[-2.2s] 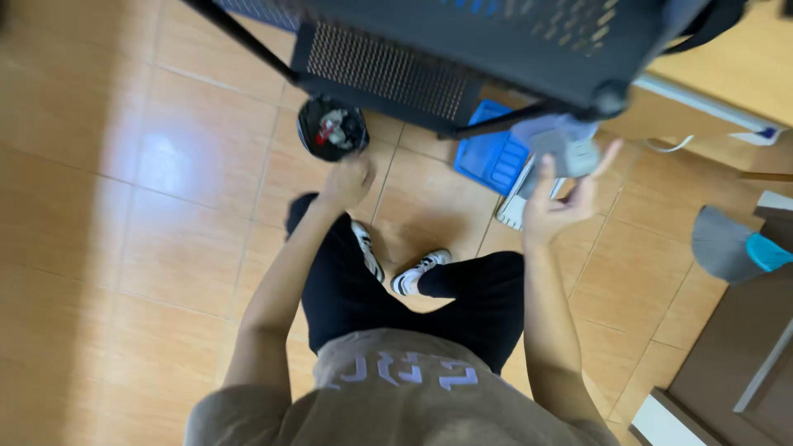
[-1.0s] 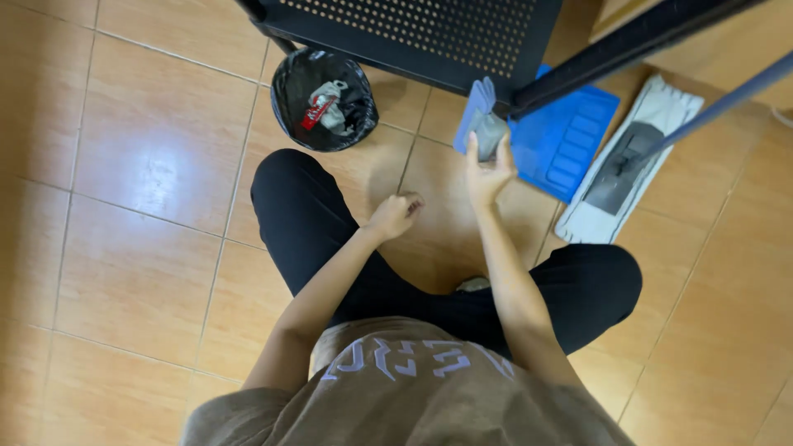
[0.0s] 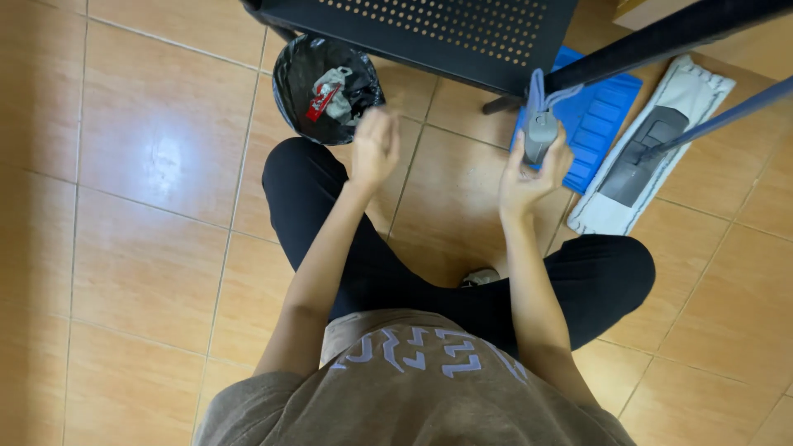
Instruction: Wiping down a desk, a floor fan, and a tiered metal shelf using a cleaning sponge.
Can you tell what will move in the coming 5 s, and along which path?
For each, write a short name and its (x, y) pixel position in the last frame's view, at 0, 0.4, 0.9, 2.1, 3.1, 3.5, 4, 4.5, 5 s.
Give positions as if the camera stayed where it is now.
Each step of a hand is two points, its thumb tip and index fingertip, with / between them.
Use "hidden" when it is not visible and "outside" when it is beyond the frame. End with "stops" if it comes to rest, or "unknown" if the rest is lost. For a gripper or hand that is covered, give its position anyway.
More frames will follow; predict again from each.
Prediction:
blue cleaning sponge with grey grip: (540, 121) (506, 97) (520, 97) (420, 14) outside outside outside (317, 7) (470, 79)
small trash bin with black liner: (327, 89) (337, 87) (431, 76) hidden hidden (353, 88) stops
left hand: (393, 126)/(397, 117) (301, 112)/(263, 74) (406, 83)/(380, 56) outside outside outside outside unknown
right hand: (523, 134)/(559, 123) (507, 128)/(520, 92) (510, 117)/(533, 86) (405, 32)/outside outside outside outside (332, 15)/outside (459, 84)/(499, 69)

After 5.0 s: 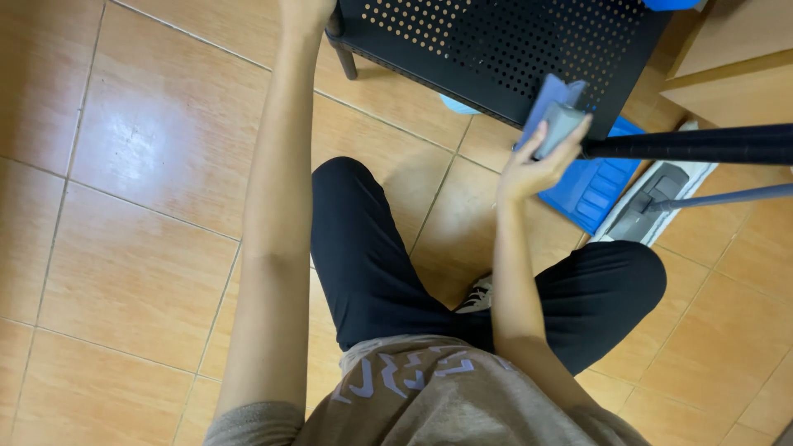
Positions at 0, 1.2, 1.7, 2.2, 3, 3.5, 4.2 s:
blue cleaning sponge with grey grip: (555, 119) (531, 79) outside (461, 4) (614, 13) outside (628, 16)
right hand: (542, 121)/(587, 114) (538, 98)/(571, 62) outside unknown

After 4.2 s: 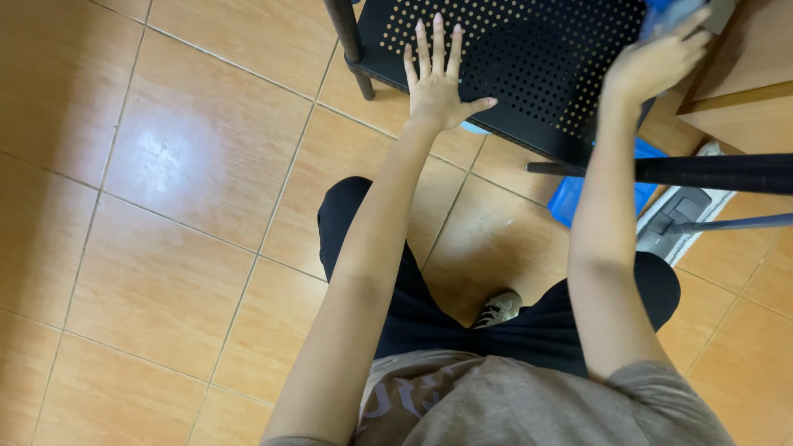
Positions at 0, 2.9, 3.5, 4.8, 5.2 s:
blue cleaning sponge with grey grip: (672, 16) hidden outside hidden (395, 67)
right hand: (658, 35)/(711, 10) (777, 178)/outside (784, 172)/outside (771, 172)/outside (769, 169)/outside

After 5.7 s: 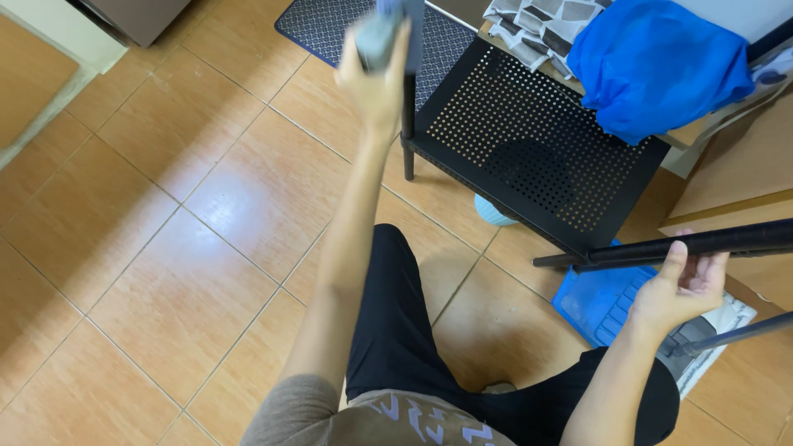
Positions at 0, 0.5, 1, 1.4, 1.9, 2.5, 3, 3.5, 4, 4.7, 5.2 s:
blue cleaning sponge with grey grip: (384, 37) (390, 111) (392, 148) (433, 155) (414, 112) (398, 127) (479, 184) (439, 130) (588, 209) (511, 108) (494, 301)
right hand: (676, 246)/(720, 226) (682, 254)/(728, 240) (691, 244)/(739, 236) (710, 251)/(728, 243) (701, 255)/(720, 248) (690, 245)/(734, 239) (685, 241)/(734, 236) (675, 238)/(722, 231) (673, 237)/(717, 229) (671, 238)/(712, 231) (664, 240)/(699, 231)

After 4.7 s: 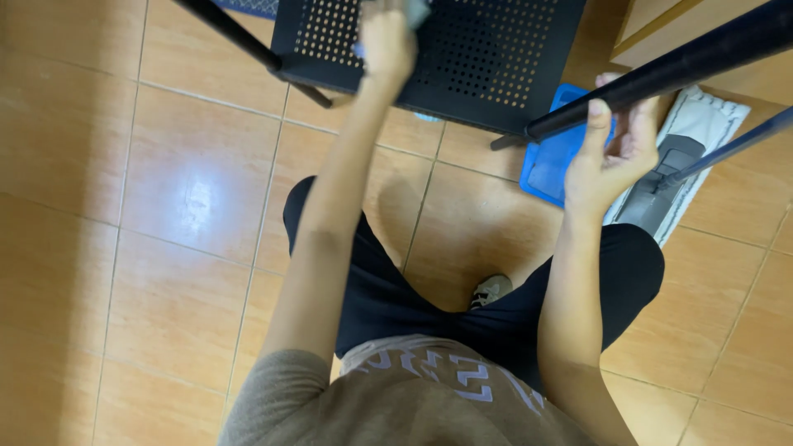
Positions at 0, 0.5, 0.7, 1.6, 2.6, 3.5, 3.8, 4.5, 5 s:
blue cleaning sponge with grey grip: (409, 15) (475, 226) (455, 177) (487, 16) (471, 234) (486, 224) (520, 229) (461, 98) (397, 142)
left hand: (397, 31)/(397, 22) (463, 225)/(480, 208) (436, 180)/(454, 162) (468, 38)/outside (457, 238)/(464, 230) (435, 240)/(444, 224) (515, 264)/(495, 225) (407, 229)/(403, 209) (344, 124)/(344, 97)
right hand: (597, 97)/(640, 68) (595, 101)/(630, 73) (594, 102)/(636, 71) (585, 104)/(618, 77) (505, 234)/(471, 221) (493, 236)/(505, 207) (513, 246)/(548, 215) (460, 110)/(491, 76) (392, 157)/(391, 117)

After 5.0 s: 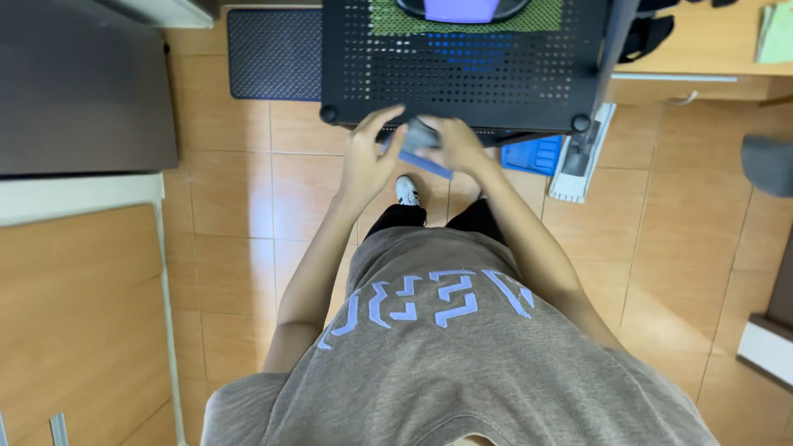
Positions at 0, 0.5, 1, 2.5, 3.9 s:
blue cleaning sponge with grey grip: (423, 144) (661, 186) (679, 88) (731, 90) (411, 105)
flat mop with grey handle: (580, 149) (638, 140) (707, 133) (709, 137) (536, 183)
left hand: (403, 128)/(402, 109) (605, 8)/outside (659, 152)/(658, 132) (639, 54)/(615, 37) (374, 208)/(363, 196)
right hand: (418, 155)/(417, 124) (659, 187)/(678, 159) (676, 109)/(700, 76) (747, 89)/(766, 68) (416, 126)/(421, 98)

